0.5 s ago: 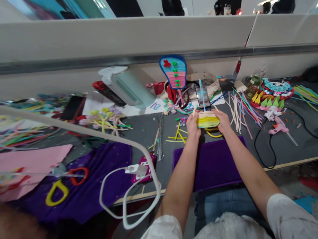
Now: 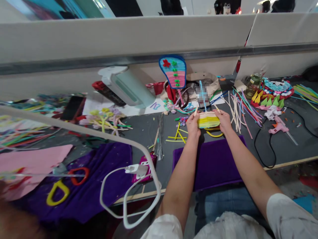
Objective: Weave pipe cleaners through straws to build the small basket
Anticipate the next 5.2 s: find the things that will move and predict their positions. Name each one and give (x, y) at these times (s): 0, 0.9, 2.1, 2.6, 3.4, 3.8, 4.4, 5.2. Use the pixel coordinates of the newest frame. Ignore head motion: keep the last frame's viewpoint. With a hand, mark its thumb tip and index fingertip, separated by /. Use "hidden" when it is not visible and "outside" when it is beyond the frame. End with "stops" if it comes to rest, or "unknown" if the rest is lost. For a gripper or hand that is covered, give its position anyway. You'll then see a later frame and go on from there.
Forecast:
yellow and pink woven pipe cleaner basket: (208, 120) (209, 119) (207, 119) (206, 119) (206, 117) (205, 117) stops
pale pink pipe cleaner: hidden hidden (235, 103) (236, 103) (243, 101) (244, 105) (236, 105) (229, 103)
left hand: (200, 113)/(199, 112) (196, 110)/(201, 109) (191, 109)/(197, 112) (192, 109)/(197, 113) (191, 109)/(196, 111) (185, 109)/(195, 110) (193, 110)/(196, 109) (194, 111)/(191, 111)
right hand: (214, 111)/(213, 111) (218, 107)/(215, 108) (235, 113)/(233, 112) (238, 107)/(238, 103) (246, 99)/(244, 99) (252, 102)/(250, 103) (246, 98)/(243, 102) (245, 98)/(242, 102)

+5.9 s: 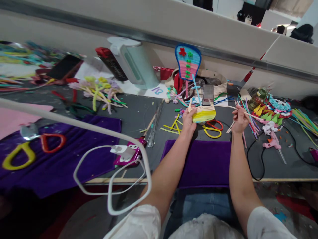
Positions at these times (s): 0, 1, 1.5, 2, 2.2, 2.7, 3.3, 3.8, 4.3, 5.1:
yellow and pink woven pipe cleaner basket: (204, 115) (206, 115) (203, 115) (208, 118) (209, 118) (210, 119) (210, 119) (209, 119) (210, 118) (212, 120)
pale pink pipe cleaner: (238, 110) (241, 126) (234, 134) (229, 118) (232, 115) (232, 114) (228, 115) (220, 113) (214, 111) (214, 113)
left hand: (197, 108)/(194, 107) (199, 108)/(196, 107) (199, 108)/(195, 107) (204, 110)/(201, 108) (205, 111)/(203, 106) (206, 113)/(203, 108) (202, 114)/(200, 106) (204, 112)/(196, 107) (202, 111)/(199, 110) (205, 111)/(205, 109)
right hand: (242, 108)/(236, 107) (221, 112)/(220, 112) (215, 116)/(212, 114) (218, 111)/(219, 111) (220, 111)/(220, 111) (221, 110)/(223, 111) (222, 111)/(224, 113) (219, 113)/(220, 114) (222, 112)/(222, 113) (225, 111)/(225, 115)

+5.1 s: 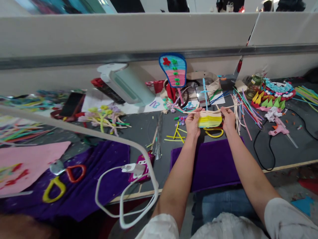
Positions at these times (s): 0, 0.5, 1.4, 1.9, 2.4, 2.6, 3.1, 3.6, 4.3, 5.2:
yellow and pink woven pipe cleaner basket: (210, 119) (210, 120) (211, 127) (212, 130) (211, 132) (211, 132) (211, 132) (208, 131) (209, 131) (211, 131)
pale pink pipe cleaner: (210, 112) (209, 113) (206, 113) (206, 115) (206, 115) (206, 115) (207, 115) (209, 122) (208, 121) (208, 116)
left hand: (200, 112)/(200, 110) (200, 112)/(201, 111) (206, 117)/(209, 114) (209, 120)/(210, 123) (207, 115)/(210, 118) (207, 114)/(210, 116) (209, 117)/(211, 113) (206, 116)/(206, 114) (204, 114)/(204, 112) (208, 115)/(207, 116)
right hand: (221, 107)/(222, 111) (217, 110)/(217, 110) (209, 115)/(205, 114) (207, 117)/(206, 116) (206, 117)/(208, 119) (207, 117)/(207, 118) (210, 119)/(206, 116) (212, 122)/(210, 121) (211, 121)/(209, 119) (209, 115)/(207, 112)

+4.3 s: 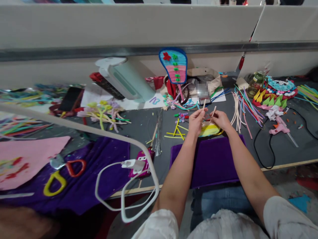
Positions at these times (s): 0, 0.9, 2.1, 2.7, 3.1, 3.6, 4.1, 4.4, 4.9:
yellow and pink woven pipe cleaner basket: (210, 128) (211, 129) (208, 123) (214, 128) (208, 123) (205, 118) (206, 116) (203, 116) (206, 116)
pale pink pipe cleaner: (208, 119) (209, 113) (210, 116) (212, 119) (208, 114) (204, 111) stops
left hand: (205, 111)/(205, 110) (209, 112)/(208, 114) (192, 108)/(198, 112) (209, 118)/(209, 119) (201, 111)/(202, 112) (190, 109)/(192, 111) (199, 108)/(199, 108) (201, 110)/(199, 108) (206, 110)/(202, 110)
right hand: (211, 118)/(209, 116) (209, 113)/(208, 110) (224, 103)/(223, 105) (222, 102)/(221, 105) (211, 111)/(210, 113) (214, 109)/(215, 110) (216, 107)/(214, 109) (213, 107)/(211, 109) (210, 109)/(219, 104)

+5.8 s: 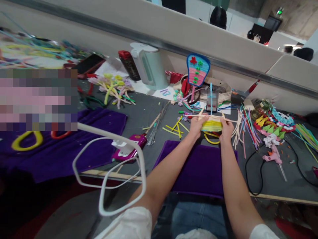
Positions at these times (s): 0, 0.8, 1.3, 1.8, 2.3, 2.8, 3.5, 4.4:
right hand: (222, 119)/(223, 120) (225, 118)/(225, 119) (222, 117)/(224, 119) (218, 118)/(222, 117) (215, 120)/(217, 119) (217, 120)/(220, 118) (227, 117)/(228, 116) (228, 117)/(230, 117)

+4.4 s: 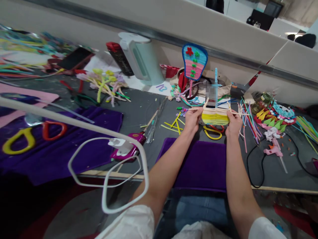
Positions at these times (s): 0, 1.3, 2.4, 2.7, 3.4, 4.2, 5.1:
left hand: (204, 108)/(201, 110) (201, 106)/(197, 109) (202, 107)/(200, 110) (203, 109)/(201, 110) (209, 114)/(208, 111) (202, 109)/(198, 111) (202, 108)/(199, 110)
right hand: (228, 111)/(230, 111) (228, 111)/(229, 110) (222, 112)/(223, 110) (225, 112)/(226, 111) (225, 114)/(226, 114) (225, 113)/(226, 113) (229, 113)/(227, 115)

